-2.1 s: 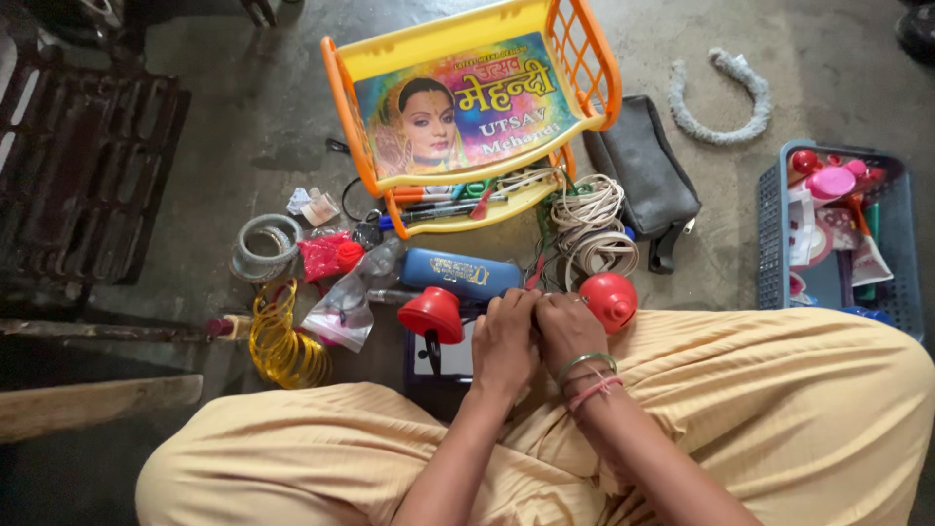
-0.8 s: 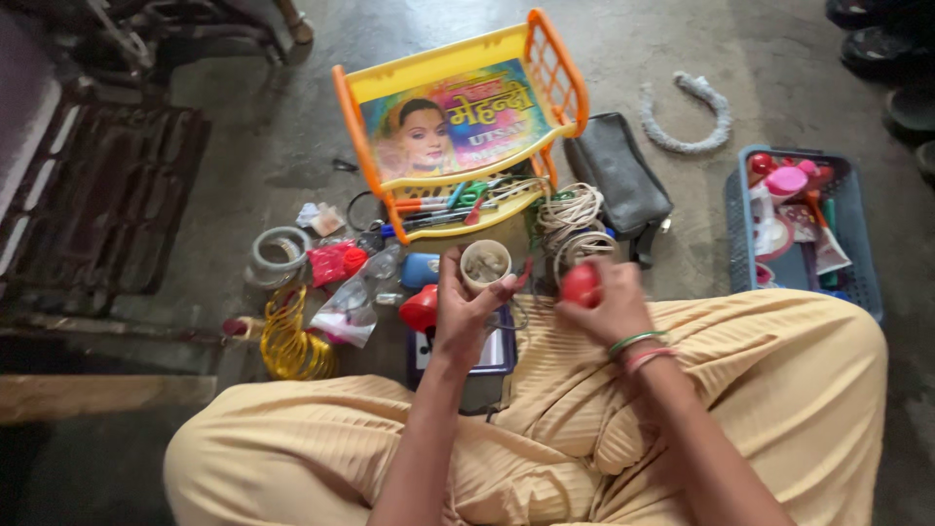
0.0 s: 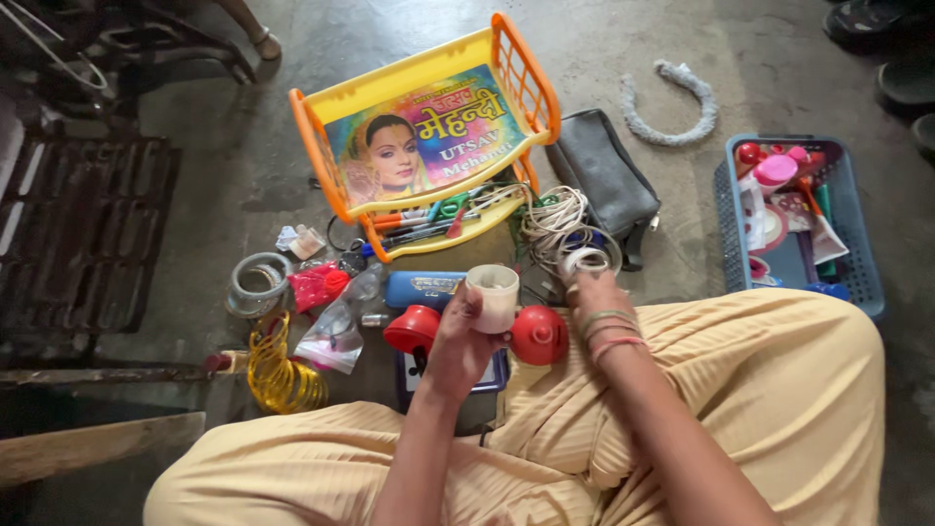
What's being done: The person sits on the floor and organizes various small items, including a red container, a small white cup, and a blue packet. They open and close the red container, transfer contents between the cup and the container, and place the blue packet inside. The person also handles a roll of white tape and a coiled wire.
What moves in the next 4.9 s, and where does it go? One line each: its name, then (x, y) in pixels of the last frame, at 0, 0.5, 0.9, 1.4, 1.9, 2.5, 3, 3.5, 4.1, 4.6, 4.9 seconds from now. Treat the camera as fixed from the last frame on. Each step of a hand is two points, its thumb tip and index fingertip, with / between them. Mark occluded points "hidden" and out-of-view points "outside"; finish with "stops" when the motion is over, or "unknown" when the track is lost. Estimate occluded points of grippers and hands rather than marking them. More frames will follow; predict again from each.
small white jar: (492, 298) (506, 303) (506, 307) (517, 311) (519, 317) (478, 328) (476, 327) (477, 333) (499, 334) (487, 72) (489, 80)
beige jar lid: (587, 264) (563, 277) (524, 285) (526, 289) (522, 295) (480, 303) (483, 304) (489, 311) (525, 327) (482, 61) (485, 67)
left hand: (469, 293)/(495, 275) (498, 302)/(515, 274) (521, 306)/(520, 284) (541, 320)/(524, 293) (535, 322)/(513, 272) (424, 298)/(459, 298) (420, 296)/(458, 301) (429, 294)/(474, 293) (456, 289)/(518, 293) (499, 288)/(507, 278) (495, 294)/(503, 282)
right hand: (583, 298)/(580, 277) (574, 284)/(566, 255) (539, 297)/(531, 266) (508, 339)/(527, 274) (513, 340)/(526, 293) (483, 367)/(485, 299) (478, 363)/(491, 297) (487, 369)/(503, 302) (513, 353)/(508, 281) (493, 100)/(496, 51) (497, 96)/(499, 57)

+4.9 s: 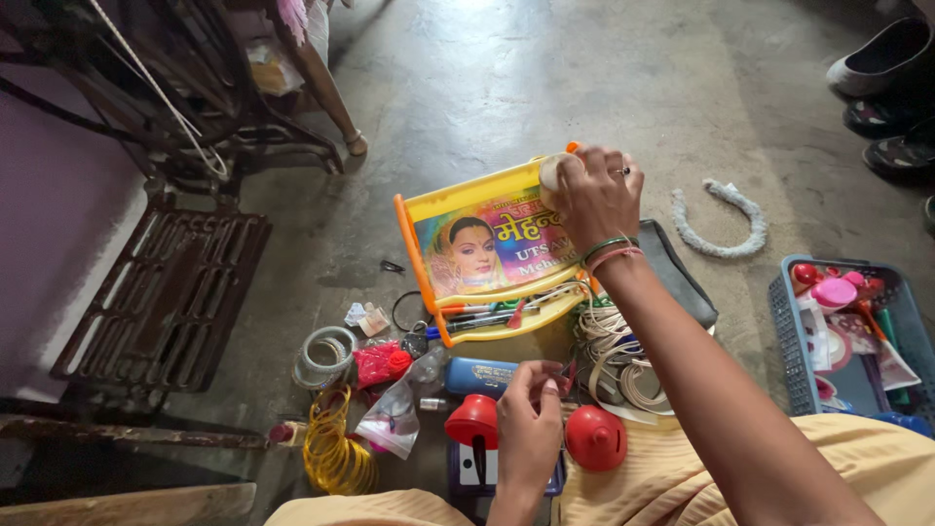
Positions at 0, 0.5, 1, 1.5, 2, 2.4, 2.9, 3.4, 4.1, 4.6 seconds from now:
small blue packet: hidden hidden hidden hidden hidden hidden hidden hidden (819, 369) (787, 368)
coil of white tape: (643, 386) (643, 386) (654, 370) (655, 368) (640, 365) (661, 370) stops
left hand: (549, 383)/(557, 371) (550, 388)/(553, 375) (553, 397)/(560, 385) (554, 398)/(561, 388) (585, 402)/(588, 383) (618, 404)/(619, 404) (656, 403)/(654, 393) (639, 403)/(635, 394) (645, 403)/(642, 396) (637, 413)/(636, 403)
right hand: (560, 194)/(566, 163) (642, 326)/(641, 321) (585, 373)/(587, 371) (602, 365)/(603, 352) (611, 407)/(613, 380) (685, 394)/(680, 376) (911, 383)/(912, 375) (832, 379)/(827, 370) (833, 374)/(828, 358) (812, 414)/(811, 399)

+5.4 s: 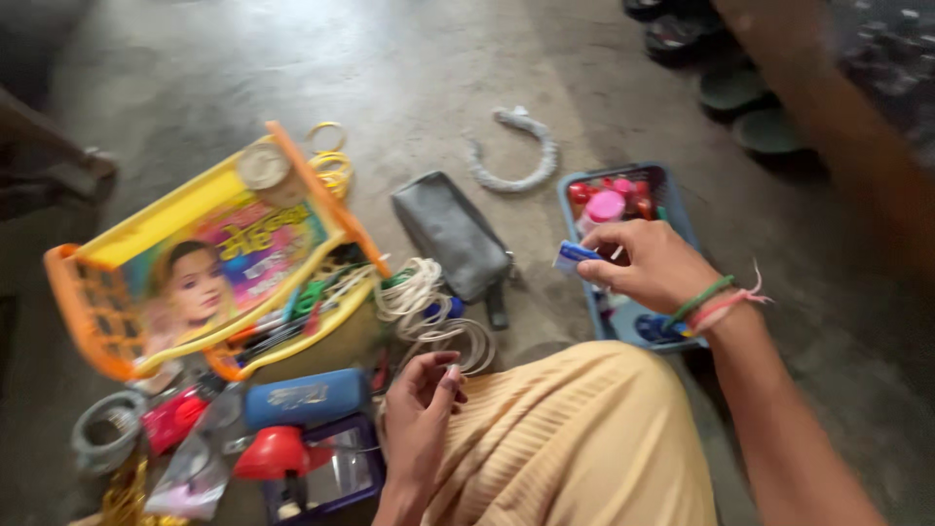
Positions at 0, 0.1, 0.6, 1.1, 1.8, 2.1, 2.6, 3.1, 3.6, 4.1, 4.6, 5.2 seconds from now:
small blue packet: (579, 257) (506, 299) (364, 394) (359, 399) (341, 394) (337, 392) (342, 398) (355, 403) (352, 410) (349, 408) stops
small white packet: hidden hidden hidden hidden (626, 272) (505, 284) (402, 386) hidden hidden hidden hidden hidden
left hand: (455, 371)/(458, 362) (427, 370)/(438, 365) (352, 384)/(376, 399) (334, 405)/(355, 409) (314, 397)/(339, 409) (307, 397)/(336, 407) (320, 399)/(333, 401) (341, 397)/(355, 412) (338, 403)/(347, 415) (338, 393)/(351, 395) (321, 393)/(341, 393) (326, 385)/(344, 387)
right hand: (582, 277)/(582, 259) (519, 304)/(508, 282) (374, 392)/(369, 376) (546, 272)/(535, 263) (631, 270)/(644, 247) (523, 281)/(525, 265) (411, 381)/(411, 367) (371, 390)/(366, 384) (369, 405)/(366, 396) (357, 412)/(360, 403) (361, 402)/(356, 400) (364, 390)/(355, 383)

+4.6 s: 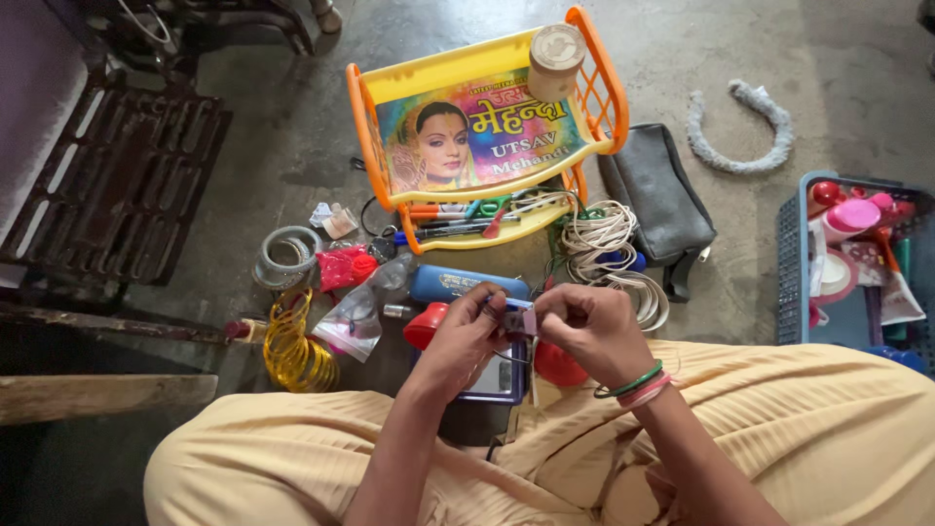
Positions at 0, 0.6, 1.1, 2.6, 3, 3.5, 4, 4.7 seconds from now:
small blue packet: (517, 317) (520, 314) (514, 303) (538, 309) stops
left hand: (496, 296)/(509, 304) (502, 291)/(515, 299) (491, 300)/(495, 280) (525, 330)/(537, 290) (537, 330)/(532, 294) (526, 322)/(531, 306) (516, 328)/(524, 308) (512, 304)/(527, 291)
right hand: (547, 316)/(538, 313) (552, 307)/(542, 298) (545, 309)/(541, 284) (553, 300)/(557, 291) (564, 292)/(562, 289) (553, 296)/(552, 293) (551, 297)/(550, 295) (557, 293)/(572, 287)

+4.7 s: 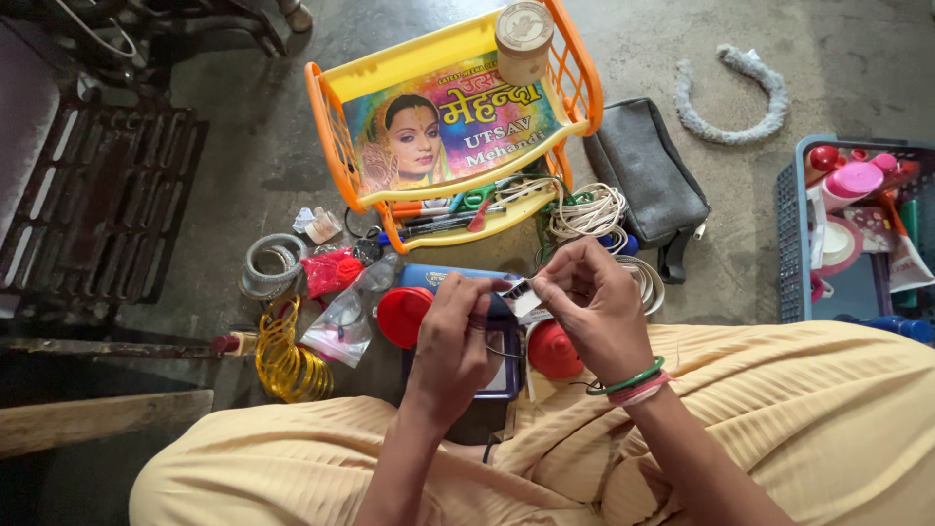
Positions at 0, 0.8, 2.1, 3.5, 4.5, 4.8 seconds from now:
small blue packet: (519, 297) (496, 282) (479, 290) (489, 292) (496, 298) (501, 295)
left hand: (486, 298)/(501, 283) (461, 276)/(478, 294) (484, 284)/(490, 319) (477, 288)/(487, 313) (473, 288)/(475, 328) (481, 292)/(486, 325)
right hand: (536, 282)/(550, 275) (526, 284)/(536, 277) (510, 298)/(515, 292) (509, 302)/(507, 279) (489, 318)/(495, 270) (496, 318)/(503, 267)

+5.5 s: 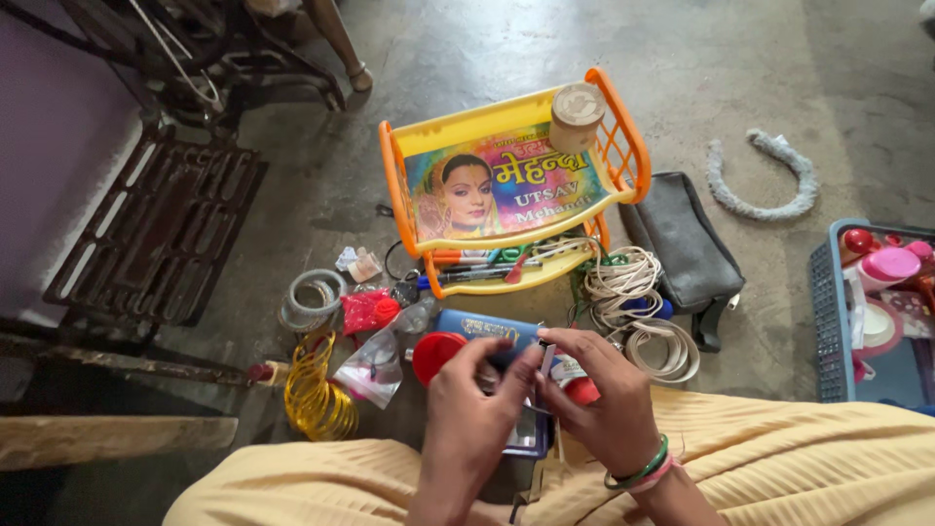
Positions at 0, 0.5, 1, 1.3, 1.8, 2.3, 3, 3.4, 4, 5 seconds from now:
small blue packet: (545, 359) (521, 367) (510, 371) (510, 368) (518, 361) (526, 362) (532, 387) (539, 385) (565, 354) (576, 341)
small white packet: (565, 370) hidden hidden hidden hidden hidden (587, 374) (583, 372) hidden hidden
purple framed mirror: (519, 430) (519, 430) (519, 430) (519, 430) (519, 430) (519, 430) (519, 430) (495, 448) (513, 429) (465, 464)
red funnel-shaped cap: (438, 358) (438, 358) (438, 358) (438, 358) (438, 358) (438, 358) (438, 358) (438, 358) (455, 334) (420, 317)
left hand: (532, 355)/(508, 355) (538, 376)/(524, 367) (530, 364)/(515, 371) (527, 365)/(511, 376) (507, 361)/(520, 380) (478, 344)/(492, 333) (492, 414)/(450, 401) (451, 386)/(429, 386) (487, 394)/(461, 394) (503, 379)/(480, 361)
right hand: (541, 377)/(547, 332) (535, 388)/(528, 340) (531, 382)/(521, 342) (529, 385)/(521, 343) (521, 382)/(521, 335) (529, 378)/(525, 337) (530, 402)/(525, 369) (537, 398)/(537, 366) (561, 368)/(563, 339) (575, 353)/(573, 329)

